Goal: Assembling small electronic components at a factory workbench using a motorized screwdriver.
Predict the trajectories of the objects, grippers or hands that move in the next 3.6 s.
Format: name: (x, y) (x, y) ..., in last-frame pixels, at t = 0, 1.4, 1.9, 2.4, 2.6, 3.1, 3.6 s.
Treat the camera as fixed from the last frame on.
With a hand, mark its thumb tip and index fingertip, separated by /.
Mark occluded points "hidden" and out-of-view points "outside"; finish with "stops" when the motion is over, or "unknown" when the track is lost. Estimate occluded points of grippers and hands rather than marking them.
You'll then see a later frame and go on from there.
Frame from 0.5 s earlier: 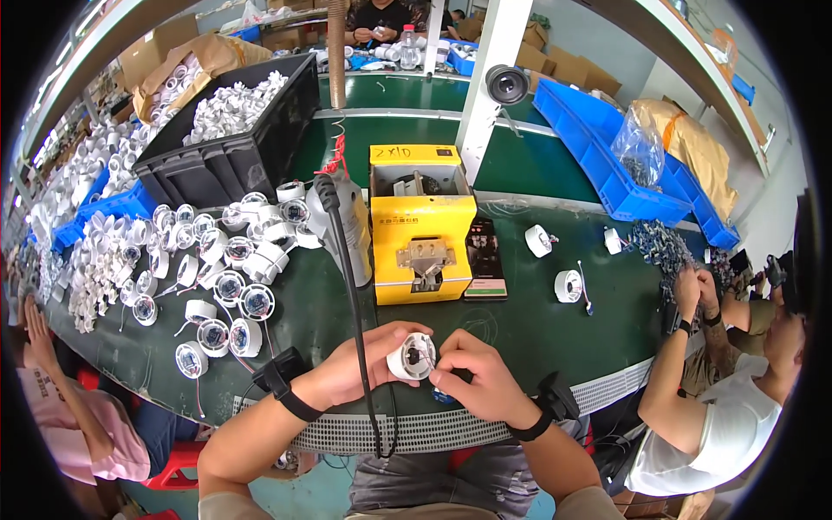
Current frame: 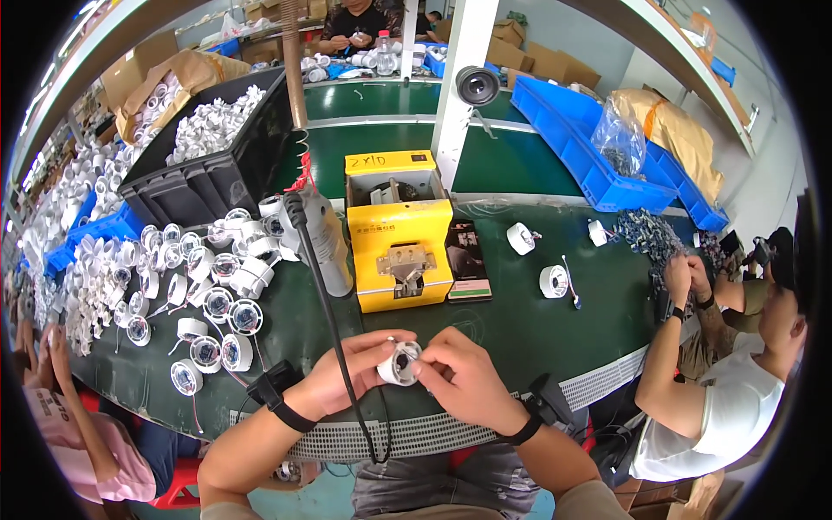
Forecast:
small round blue circuit board with wire: hidden (410, 374) (390, 364) (394, 357) stops
gray electric screwdriver: (325, 247) (325, 247) (325, 247) (501, 204) (491, 192) (477, 199) (479, 267)
left hand: (390, 344)/(412, 337) (392, 376)/(416, 319) (395, 362)/(408, 329) (393, 351)/(405, 332) (393, 352)/(403, 331) (391, 349)/(402, 330) (393, 345)/(404, 327)
right hand: (416, 376)/(418, 367) (413, 378)/(422, 362) (407, 332)/(411, 308) (422, 214)/(447, 182) (436, 199)/(451, 177) (423, 219)/(436, 197) (407, 297)/(422, 260)

